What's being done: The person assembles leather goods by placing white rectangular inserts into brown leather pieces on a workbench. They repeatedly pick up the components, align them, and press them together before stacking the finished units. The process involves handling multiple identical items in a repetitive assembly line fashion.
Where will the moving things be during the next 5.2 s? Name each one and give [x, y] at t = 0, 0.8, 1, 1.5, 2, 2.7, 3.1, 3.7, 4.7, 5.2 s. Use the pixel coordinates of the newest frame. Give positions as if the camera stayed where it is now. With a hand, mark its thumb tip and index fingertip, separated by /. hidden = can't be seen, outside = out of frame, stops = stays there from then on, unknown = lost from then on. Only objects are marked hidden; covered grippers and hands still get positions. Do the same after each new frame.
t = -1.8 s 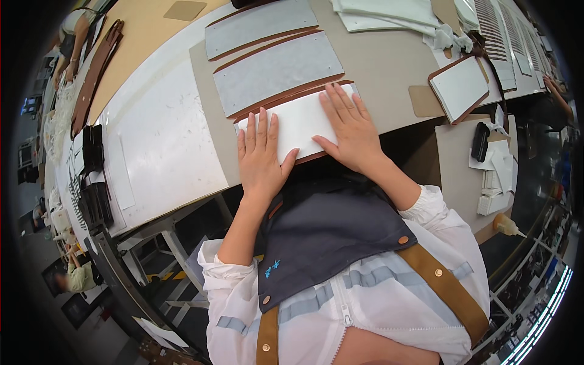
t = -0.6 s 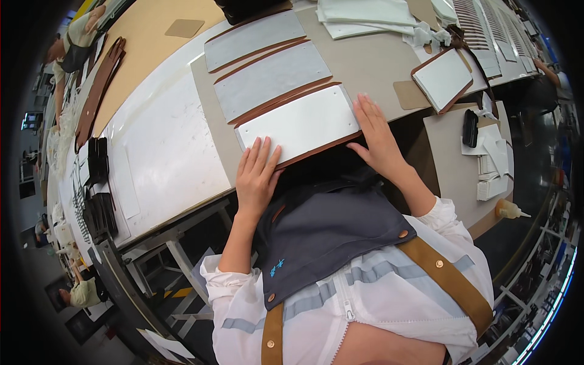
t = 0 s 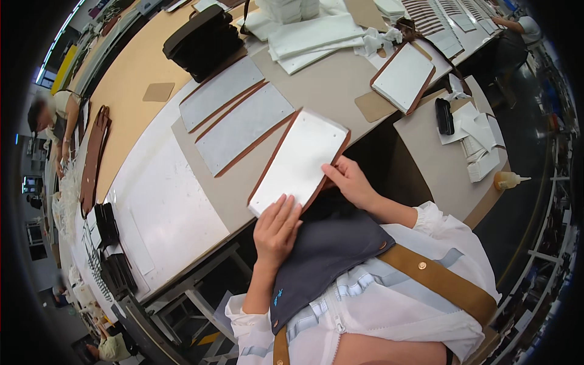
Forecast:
brown leather panel with white insert: [298, 164] [401, 76] stops
brown leather panel with grey lining: [245, 128] [245, 128] [240, 130] [254, 139] [268, 148] [269, 168] [269, 168] [265, 149] stops
white rectangular insert: outside outside outside outside outside [232, 174] [270, 158] [268, 150] stops
left hand: [297, 219]/[297, 203] [244, 209]/[241, 206] [208, 244]/[205, 240] outside outside [199, 208]/[195, 198] [235, 193]/[233, 186] [233, 178]/[230, 170] stops
right hand: [325, 162]/[318, 163] [306, 132]/[302, 103] [257, 155]/[246, 123] unknown

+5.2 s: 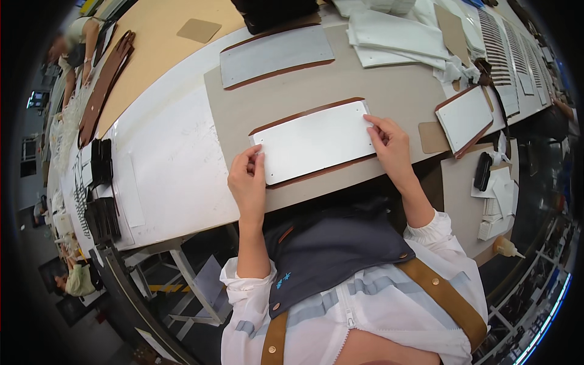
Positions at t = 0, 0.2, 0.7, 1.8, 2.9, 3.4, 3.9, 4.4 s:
brown leather panel with grey lining: [313, 142] [313, 142] [313, 142] [311, 141] [317, 135] [338, 126] [463, 113] [461, 112]
white rectangular insert: [314, 142] [313, 142] [313, 142] [312, 140] [316, 134] [337, 125] [462, 113] [461, 112]
brown leather panel with grey lining: [276, 56] [276, 56] [276, 56] [276, 56] [276, 56] [276, 56] [280, 52] [272, 85]
left hand: [260, 156]/[259, 148] [261, 156]/[259, 148] [261, 156]/[258, 149] [263, 158]/[259, 146] [288, 132]/[266, 111] [286, 114]/[281, 112] [279, 82]/[272, 62] [290, 116]/[270, 91]
right hand: [370, 130]/[366, 117] [369, 131]/[366, 118] [368, 131]/[366, 118] [373, 131]/[365, 116] [378, 116]/[378, 99] [383, 118]/[380, 110] [493, 98]/[506, 93] [360, 144]/[368, 123]

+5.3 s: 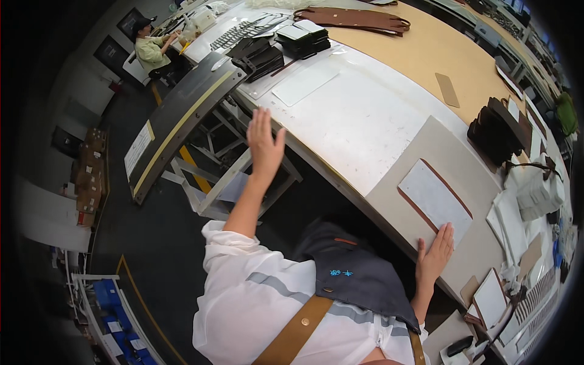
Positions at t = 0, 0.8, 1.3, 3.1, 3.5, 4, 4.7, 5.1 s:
white rectangular insert: [306, 84] [295, 107] [295, 110] [428, 212] [433, 206] stops
left hand: [286, 131]/[272, 111] [294, 148]/[288, 120] [273, 120]/[273, 115] [396, 179]/[394, 177] [403, 175]/[408, 170] stops
right hand: [421, 238]/[446, 224] [423, 239]/[445, 226] [423, 241]/[443, 225] [460, 239]/[463, 235] [462, 224]/[467, 218] [461, 226]/[465, 220] [461, 227]/[465, 221] [458, 231]/[468, 222]

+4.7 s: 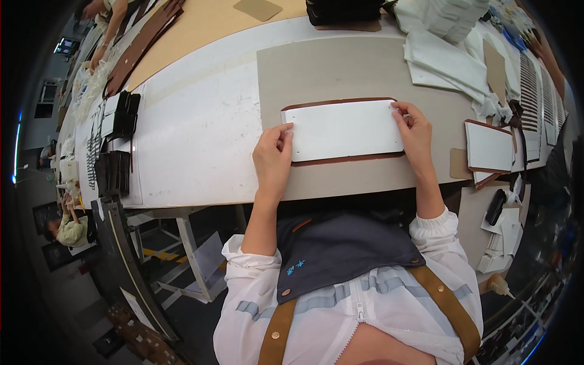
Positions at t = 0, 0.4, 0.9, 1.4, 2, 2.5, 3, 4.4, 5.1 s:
brown leather panel with grey lining: [344, 130] [340, 131] [338, 130] [337, 130] [338, 131] [340, 130] [342, 127] [336, 134] [458, 130]
white rectangular insert: [344, 130] [343, 131] [342, 130] [340, 130] [341, 131] [340, 131] [343, 128] [343, 139] [467, 137]
left hand: [289, 135]/[290, 127] [287, 136]/[288, 127] [287, 135]/[287, 127] [288, 135]/[287, 127] [287, 136]/[287, 128] [296, 145]/[290, 129] [335, 135]/[331, 107] [319, 111]/[313, 105] [374, 118]/[376, 102]
right hand: [395, 115]/[394, 105] [395, 123]/[398, 105] [392, 126]/[394, 108] [392, 126]/[391, 117] [393, 130]/[391, 118] [397, 130]/[393, 117] [340, 134]/[339, 105] [398, 153]/[402, 140] [473, 153]/[472, 143]

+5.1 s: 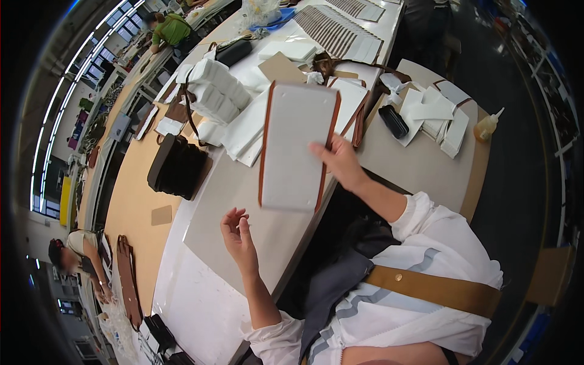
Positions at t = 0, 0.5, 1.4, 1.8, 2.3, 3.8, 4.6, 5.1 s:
brown leather panel with grey lining: [297, 147] [336, 113] [331, 107] [320, 128] [365, 77] hidden hidden hidden
white rectangular insert: [297, 147] [336, 113] [331, 107] [320, 128] [365, 77] hidden hidden hidden
stack of white-lined leather panels: [349, 112] [338, 116] [333, 108] [322, 130] [367, 79] [354, 23] hidden hidden
tan cardboard piece: [325, 157] [325, 157] [315, 140] [300, 177] [297, 174] [297, 180] stops
left hand: [243, 218]/[237, 210] [258, 255]/[258, 248] [258, 253]/[258, 247] [298, 181]/[308, 174] [287, 193]/[281, 184] [286, 235]/[271, 225] [257, 308]/[258, 269] [275, 271]/[235, 271]
right hand: [311, 147]/[308, 140] [355, 124]/[359, 122] [345, 111]/[344, 110] [342, 132]/[341, 121] [386, 87]/[386, 75] [354, 46]/[347, 48] [275, 269]/[274, 264] [271, 247]/[251, 226]

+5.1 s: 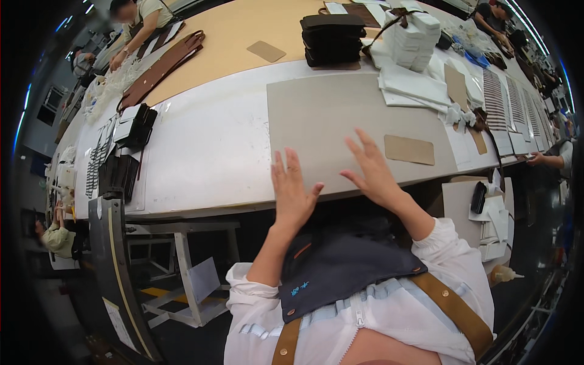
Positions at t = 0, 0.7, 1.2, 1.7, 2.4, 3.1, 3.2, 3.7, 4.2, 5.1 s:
left hand: [328, 188]/[294, 151] [293, 204]/[280, 175] [300, 181]/[281, 163] [250, 113]/[265, 114] [253, 91]/[263, 95] [192, 21]/[241, 14] [190, 16]/[238, 9] outside outside outside
right hand: [347, 169]/[353, 138] [400, 187]/[402, 160] [385, 169]/[390, 143] [228, 144]/[246, 98] [230, 129]/[244, 69] outside outside outside outside outside

